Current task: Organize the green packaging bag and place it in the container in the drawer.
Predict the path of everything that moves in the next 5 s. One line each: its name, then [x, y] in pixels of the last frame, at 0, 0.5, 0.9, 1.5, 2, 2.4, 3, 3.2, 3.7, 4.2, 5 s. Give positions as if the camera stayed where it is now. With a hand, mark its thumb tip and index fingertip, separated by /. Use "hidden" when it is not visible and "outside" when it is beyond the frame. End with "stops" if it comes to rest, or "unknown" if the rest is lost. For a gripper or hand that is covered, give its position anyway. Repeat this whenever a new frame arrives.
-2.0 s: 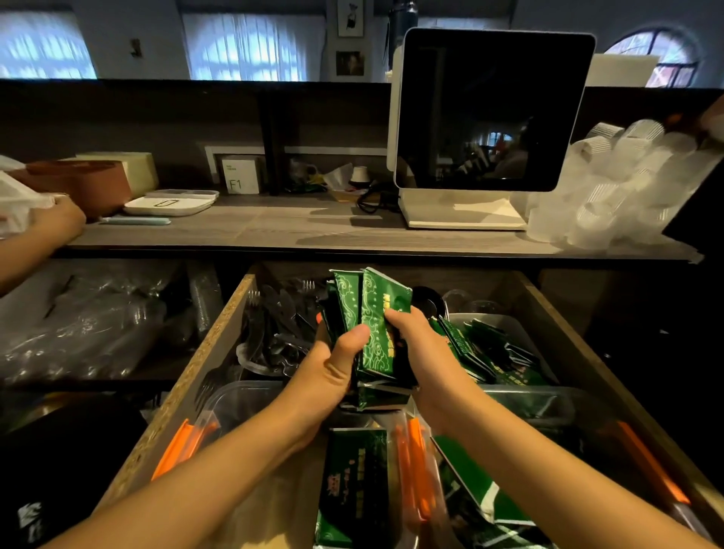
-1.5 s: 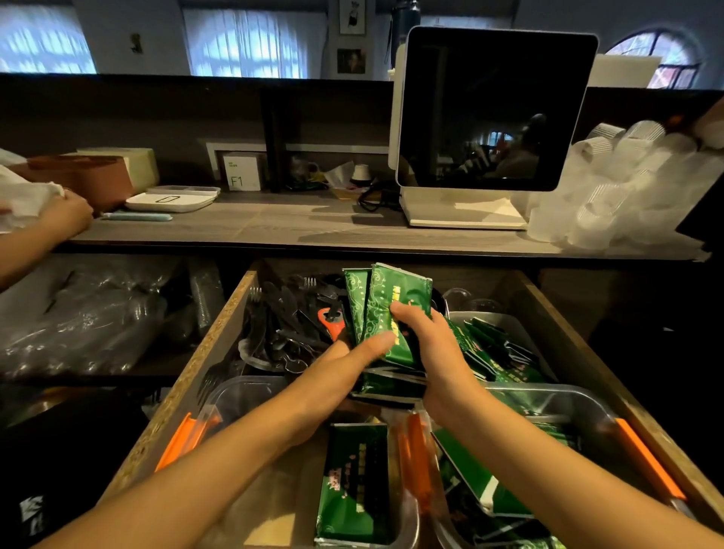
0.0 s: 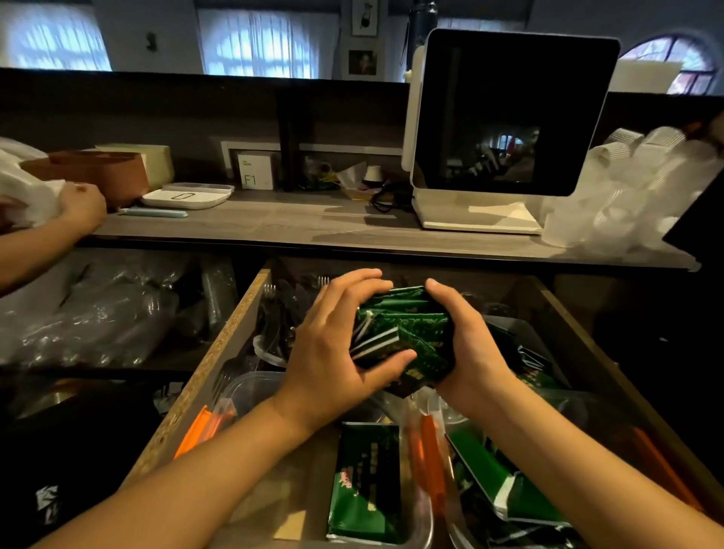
stack of green packets: [404, 336] [403, 343] [372, 325] [362, 309] [370, 328] [367, 338] [362, 342] [362, 342] [370, 334] [374, 314] [392, 316]
left hand: [412, 348]/[387, 281] [401, 334]/[389, 281] [337, 286]/[339, 262] [344, 281]/[385, 301] [390, 303]/[351, 271] [372, 306]/[366, 298] [375, 314]/[356, 281] [372, 311]/[362, 293] [375, 292]/[359, 269] [319, 264]/[336, 261] [379, 296]/[365, 288]
right hand: [424, 285]/[393, 299] [424, 297]/[389, 304] [381, 304]/[378, 291] [345, 358]/[390, 255] [375, 328]/[382, 292] [353, 364]/[380, 287] [378, 299]/[353, 296] [381, 313]/[361, 294] [386, 310]/[354, 345] [395, 301]/[362, 317] [394, 305]/[445, 248]

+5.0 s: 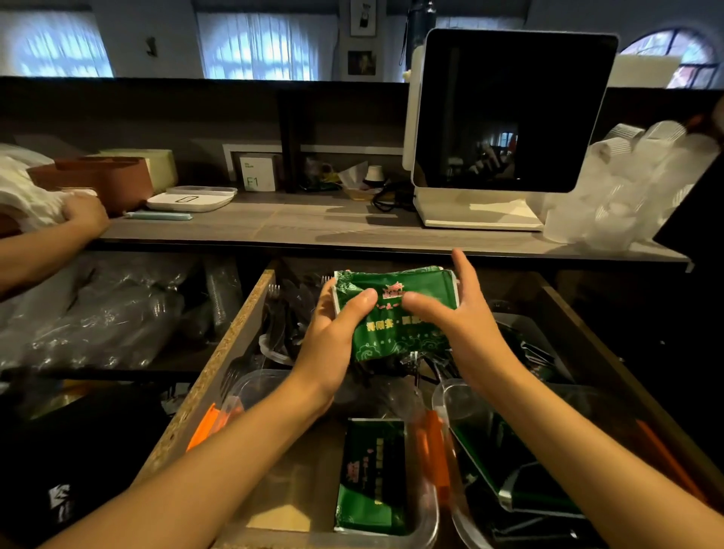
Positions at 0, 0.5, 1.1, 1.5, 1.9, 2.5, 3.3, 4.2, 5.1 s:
stack of green packets: [396, 312] [391, 311] [371, 306] [376, 313] [384, 318] [386, 315] [412, 321] [422, 351] [423, 319]
left hand: [382, 293]/[369, 286] [350, 266]/[365, 279] [331, 276]/[360, 284] [339, 290]/[366, 293] [350, 288]/[362, 292] [354, 290]/[392, 302] [423, 331]/[381, 256] [419, 363]/[419, 330] [430, 319]/[416, 320]
right hand: [397, 301]/[447, 246] [388, 305]/[404, 272] [372, 322]/[391, 266] [406, 293]/[388, 289] [416, 276]/[401, 295] [419, 277]/[412, 277] [450, 280]/[416, 288] [412, 317]/[402, 304] [426, 283]/[442, 267]

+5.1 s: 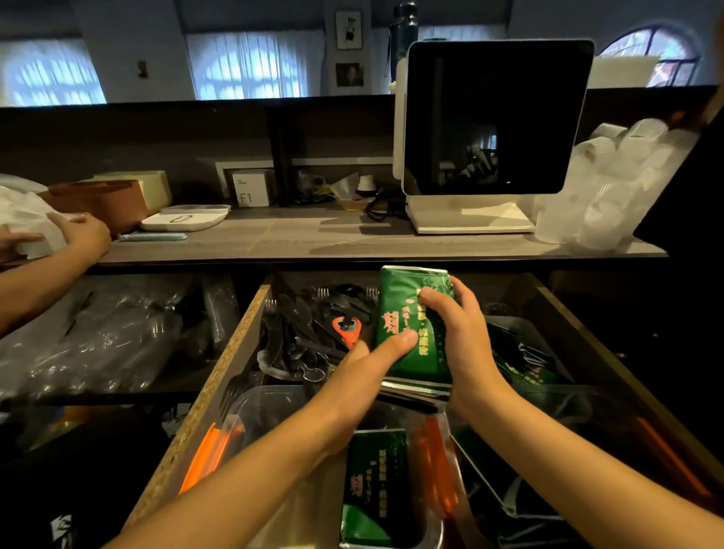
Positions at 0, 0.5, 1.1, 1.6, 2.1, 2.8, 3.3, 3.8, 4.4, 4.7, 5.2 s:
stack of green packets: [414, 331] [363, 345] [297, 512] [324, 499] [335, 522] stops
stack of green packets: [503, 475] [503, 475] [503, 475] [503, 475] [503, 475] [503, 475] [516, 490] [475, 358] [452, 340] [427, 360] [418, 371]
left hand: [423, 329]/[410, 330] [366, 338]/[358, 301] [312, 454]/[313, 487] [302, 463]/[300, 489] [332, 419]/[299, 435] [407, 329]/[426, 334] [405, 337]/[428, 343] [474, 380]/[468, 373] [403, 325]/[408, 308] [450, 339]/[467, 353] [417, 348]/[451, 369]
right hand: [418, 293]/[433, 276] [372, 320]/[375, 267] [385, 328]/[370, 346] [390, 323]/[388, 349] [401, 314]/[399, 341] [448, 385]/[453, 392] [469, 480]/[461, 482] [494, 298]/[480, 289] [459, 329]/[457, 335] [434, 356]/[430, 365] [507, 471]/[551, 474]

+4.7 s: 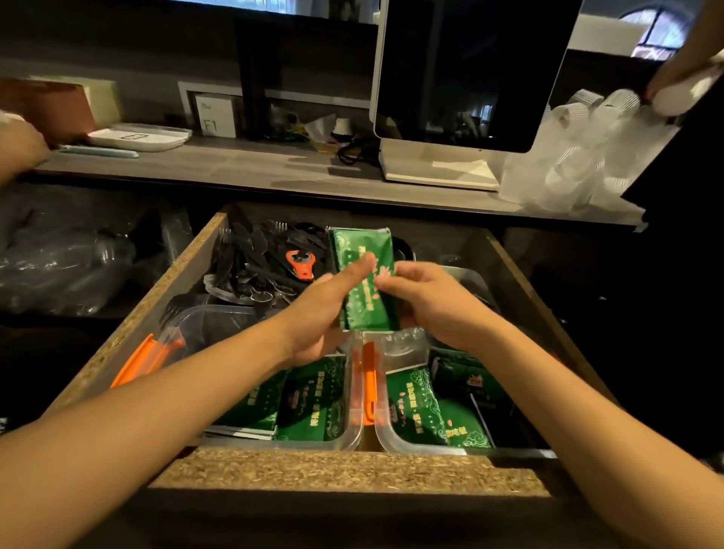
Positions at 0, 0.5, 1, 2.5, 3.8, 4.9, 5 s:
stack of green packets: [364, 280] [357, 294] [358, 301] [353, 294] [380, 312] [370, 291] [377, 300]
small bunch of green packets: [414, 405] [416, 405] [417, 391] [389, 261] [380, 310] [367, 289] [374, 296]
left hand: [386, 256]/[404, 276] [359, 272]/[390, 295] [358, 275]/[389, 302] [375, 305]/[380, 299] [394, 286]/[416, 307] [387, 268]/[416, 294] [394, 283]/[420, 312]
right hand: [374, 280]/[369, 288] [429, 389]/[468, 395] [413, 389]/[405, 372] [398, 266]/[401, 263] [405, 265]/[386, 256] [407, 229]/[390, 211] [394, 245]/[375, 235]

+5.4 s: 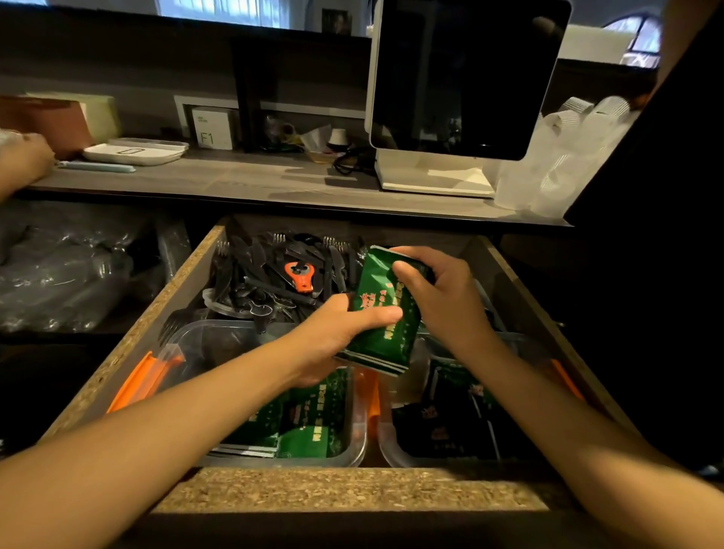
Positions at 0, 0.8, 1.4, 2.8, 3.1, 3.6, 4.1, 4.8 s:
stack of green packets: [386, 309] [385, 322] [373, 305] [408, 305] [404, 306] [382, 298] [341, 272] [355, 294]
small bunch of green packets: [458, 385] [458, 391] [468, 305] [412, 301] [406, 304] [382, 296] [341, 271] [358, 289]
green packet: hidden [437, 437] [437, 437] [437, 437] [437, 437] [437, 437] [441, 430] [442, 379]
left hand: [403, 317]/[401, 313] [399, 329]/[405, 319] [401, 307]/[378, 294] [419, 295]/[393, 279] [397, 301]/[388, 251] [399, 291]/[376, 292] [351, 263]/[334, 267] [367, 273]/[345, 277]
right hand: [397, 265]/[390, 253] [448, 393]/[444, 379] [465, 263]/[452, 273] [429, 264]/[439, 248] [415, 272]/[437, 246] [410, 272]/[383, 283] [429, 419]/[423, 406] [434, 380]/[425, 371]

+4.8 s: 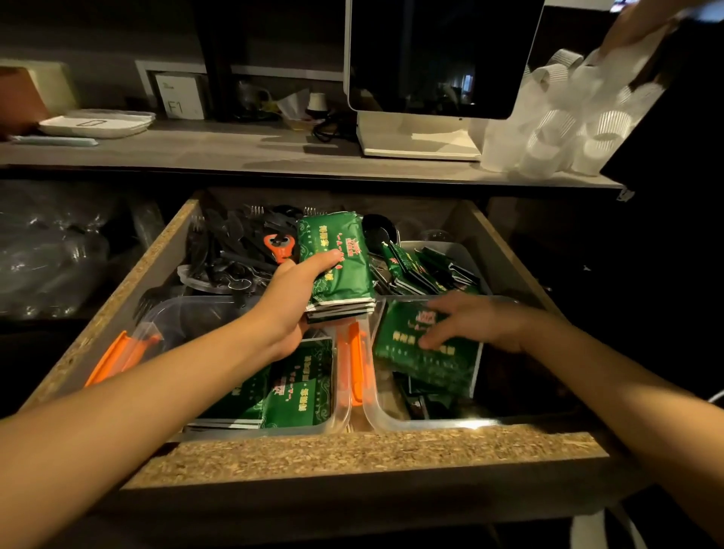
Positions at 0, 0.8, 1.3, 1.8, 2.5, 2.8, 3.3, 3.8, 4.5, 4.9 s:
stack of green packets: [336, 264] [352, 264] [373, 268] [368, 264] [350, 271] [350, 273] [352, 273] [341, 264] [330, 265] [352, 262]
green packet: [428, 345] [357, 253] [374, 264] [367, 261] [350, 264] [350, 266] [352, 266] [340, 256] [328, 257] hidden
small bunch of green packets: hidden [444, 369] [444, 369] [444, 369] [444, 369] [442, 381] [433, 379] [442, 260] [377, 260] [359, 253]
left hand: [345, 240]/[326, 248] [333, 223]/[312, 236] [357, 248]/[367, 257] [351, 228]/[353, 243] [361, 257]/[352, 265] [358, 261]/[351, 265] [360, 258]/[350, 265] [345, 231]/[333, 247] [326, 221]/[305, 233] [348, 231]/[345, 253]
right hand: [420, 347]/[411, 339] [371, 247]/[364, 247] [386, 242]/[366, 247] [379, 239]/[364, 225] [428, 336]/[429, 343] [432, 401]/[417, 359] [422, 404]/[403, 353] [421, 237]/[427, 219] [368, 241]/[365, 239] [364, 233]/[356, 229]

